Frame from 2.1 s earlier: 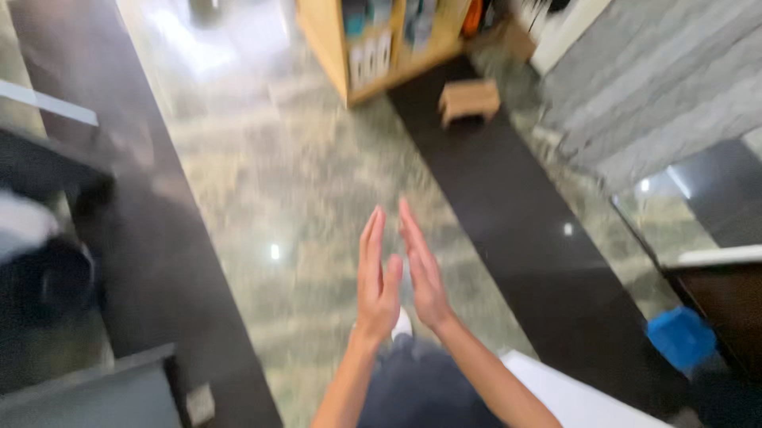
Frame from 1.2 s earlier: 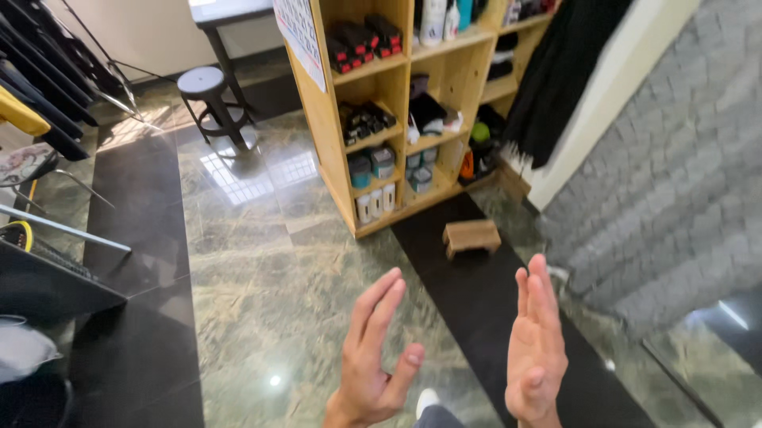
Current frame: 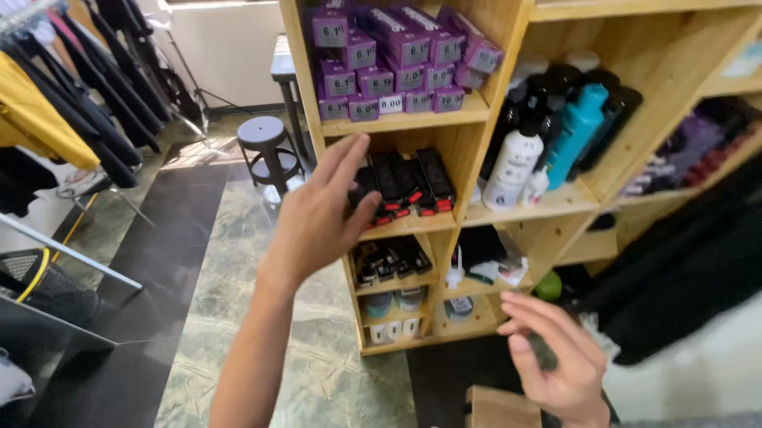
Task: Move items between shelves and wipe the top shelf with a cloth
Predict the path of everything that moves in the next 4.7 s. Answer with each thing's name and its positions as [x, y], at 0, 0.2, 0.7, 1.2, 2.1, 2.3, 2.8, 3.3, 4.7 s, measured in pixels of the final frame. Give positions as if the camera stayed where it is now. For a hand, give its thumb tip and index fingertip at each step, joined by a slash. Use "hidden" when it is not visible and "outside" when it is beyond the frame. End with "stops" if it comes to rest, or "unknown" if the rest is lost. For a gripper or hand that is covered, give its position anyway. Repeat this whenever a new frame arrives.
purple Sensibles 6.1 hair dye box: [331, 20] [331, 20] [380, 23] [373, 26] [379, 29] [418, 13] [434, 17] stops
purple Sensibles 6.1 hair dye box: [358, 43] [358, 43] [362, 50] [365, 55] [357, 61] [358, 61] [380, 62] [374, 64] [371, 53]
purple Sensibles 6.1 hair dye box: [336, 75] [336, 75] [336, 75] [336, 75] [336, 75] [336, 75] [343, 61] [342, 76] [385, 95]
left hand: [379, 200]/[367, 145] [371, 126]/[353, 61] [386, 71]/[385, 38] [378, 95]/[363, 63] [356, 108]/[362, 80] [355, 107]/[357, 79] [357, 125]/[340, 68] [353, 136]/[353, 106] [383, 104]/[374, 67]
right hand: [518, 342]/[509, 317] [505, 307]/[494, 291] [479, 293]/[467, 281] [463, 290]/[452, 279] [405, 75]/[393, 40] [458, 54]/[437, 19] [420, 94]/[413, 40] [393, 113]/[383, 72] [396, 119]/[413, 83]

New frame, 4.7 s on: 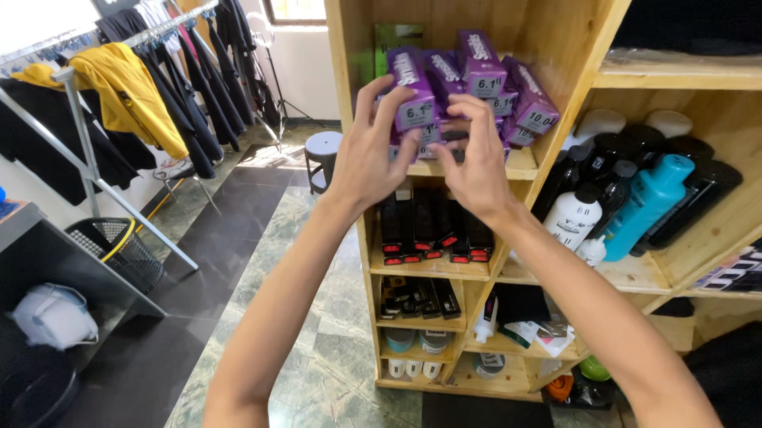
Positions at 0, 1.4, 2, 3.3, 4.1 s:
purple Sensibles 6.1 hair dye box: [411, 88] [440, 219] [451, 257] [437, 300] [445, 296]
purple Sensibles 6.1 hair dye box: [417, 134] [416, 228] [430, 270] hidden hidden
purple Sensibles 6.17 hair dye box: hidden [373, 125] [377, 131] [427, 293] [430, 291]
left hand: [417, 137]/[412, 101] [390, 256]/[389, 200] [388, 183]/[375, 147] [415, 298]/[402, 273] [427, 295]/[421, 279]
right hand: [430, 151]/[450, 119] [439, 243]/[424, 230] [454, 267]/[439, 271] [435, 298]/[451, 273] [457, 301]/[447, 277]

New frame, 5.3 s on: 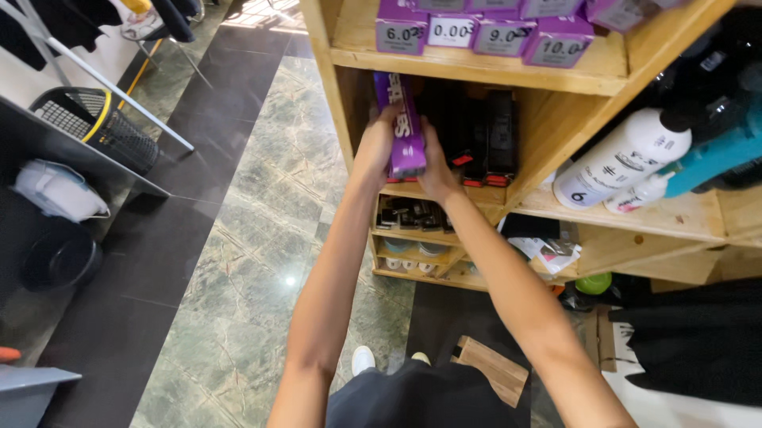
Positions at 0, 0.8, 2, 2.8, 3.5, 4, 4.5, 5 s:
purple Sensibles 6.17 hair dye box: [399, 122] [391, 113] [369, 113] [360, 134] stops
purple Sensibles 6.0 hair dye box: [401, 29] [401, 29] [401, 29] [401, 29] [401, 29] [401, 29] [401, 29] outside
left hand: [410, 109]/[405, 110] [366, 106]/[375, 136] [360, 158]/[370, 167] [401, 190]/[380, 176] [402, 207]/[395, 194] [445, 45]/outside outside [329, 11]/outside
right hand: [402, 137]/[403, 116] [412, 87]/[391, 95] [410, 79]/[398, 78] [402, 112]/[413, 89] [388, 155]/[400, 127] [463, 93]/[448, 92] [477, 67]/[470, 28] [403, 84]/[419, 45]

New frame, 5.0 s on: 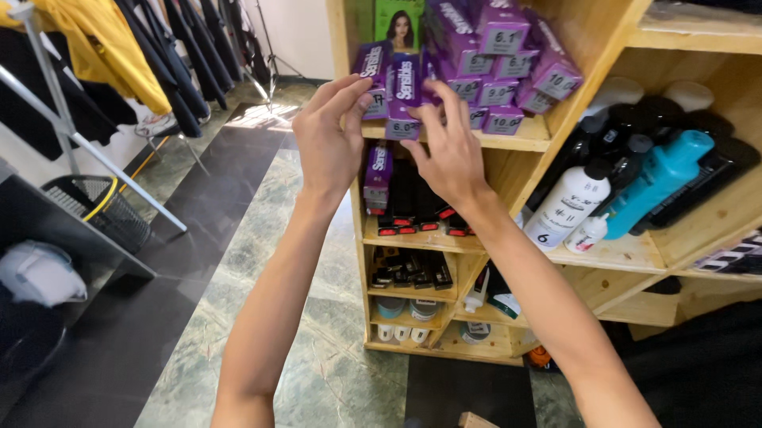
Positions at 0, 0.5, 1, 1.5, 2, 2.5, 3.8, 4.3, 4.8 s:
purple Sensibles 6.17 hair dye box: [370, 78] [381, 99] [392, 113] [399, 137] [390, 141] [393, 164] hidden hidden hidden
purple Sensibles 6.0 hair dye box: [404, 95] [491, 144] [413, 89] [411, 82] [405, 85] [395, 114] [404, 198] [401, 188] [401, 181]
left hand: [365, 100]/[373, 88] [386, 126]/[394, 117] [396, 154]/[374, 105] [398, 115]/[380, 88] [387, 97]/[386, 91] [386, 152]/[373, 120] [410, 233]/[390, 220] [404, 239]/[379, 225] [407, 244]/[397, 233]
right hand: [405, 147]/[416, 122] [496, 210]/[533, 168] [412, 144]/[413, 115] [420, 140]/[428, 113] [411, 145]/[418, 117] [432, 146]/[422, 140] [414, 231]/[414, 211] [411, 218]/[416, 198] [401, 223]/[412, 194]

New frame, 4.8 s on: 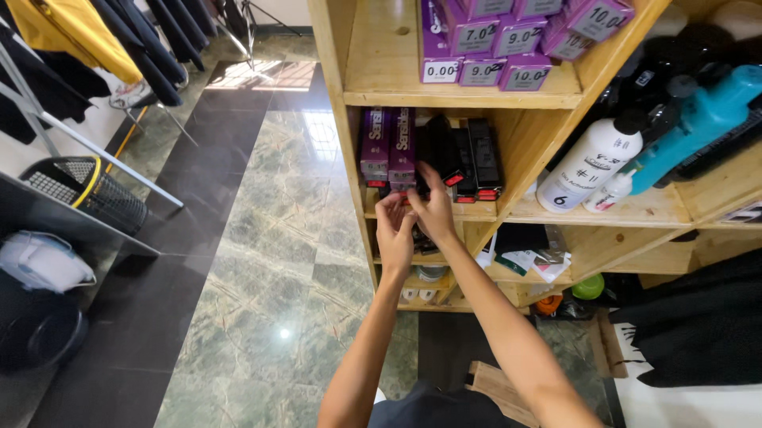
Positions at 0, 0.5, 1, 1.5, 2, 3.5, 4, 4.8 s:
purple Sensibles 6.1 hair dye box: outside outside outside outside outside [519, 5] [517, 9] [511, 13]
left hand: [414, 218]/[402, 205] [457, 134]/[450, 118] outside outside [506, 2]/outside outside outside outside
right hand: [405, 193]/[416, 159] [444, 180]/[433, 164] [482, 186]/[468, 183] [517, 129]/[502, 127] [534, 146]/[525, 148] [527, 36]/outside [573, 9]/outside outside

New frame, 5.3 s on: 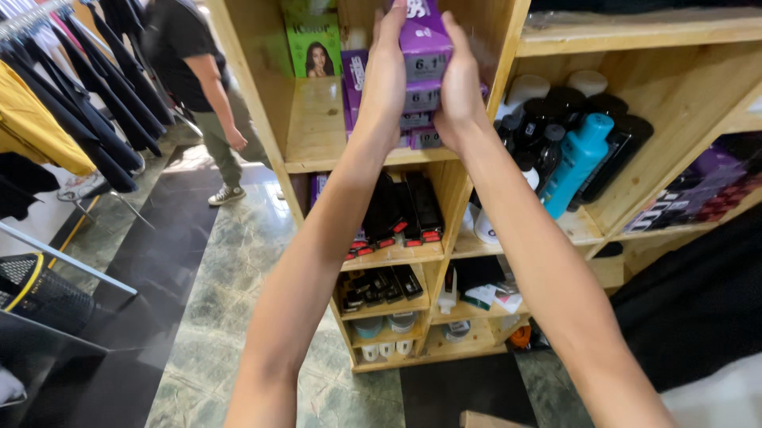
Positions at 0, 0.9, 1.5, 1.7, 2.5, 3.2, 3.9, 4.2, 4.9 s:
purple Sensibles 6.1 hair dye box: [423, 36] [409, 245] [396, 249] [396, 248] [389, 258] [391, 226] [394, 228] [391, 225] [394, 217]
purple Sensibles 6.1 hair dye box: [421, 96] [419, 304] [408, 301] [406, 297] [405, 315] [405, 275] [406, 274] [406, 268] [407, 256]
left hand: [399, 15]/[394, 10] [414, 264]/[393, 240] [400, 262]/[380, 246] [402, 262]/[383, 246] [389, 279]/[376, 260] [393, 243]/[372, 230] [398, 245]/[374, 244] [380, 232]/[377, 235] [396, 272]/[380, 242]
right hand: [451, 25]/[408, 39] [428, 273]/[420, 247] [413, 267]/[402, 245] [411, 268]/[401, 250] [401, 230]/[386, 208] [402, 217]/[398, 214] [408, 255]/[407, 243] [404, 251]/[408, 242] [404, 231]/[406, 224]

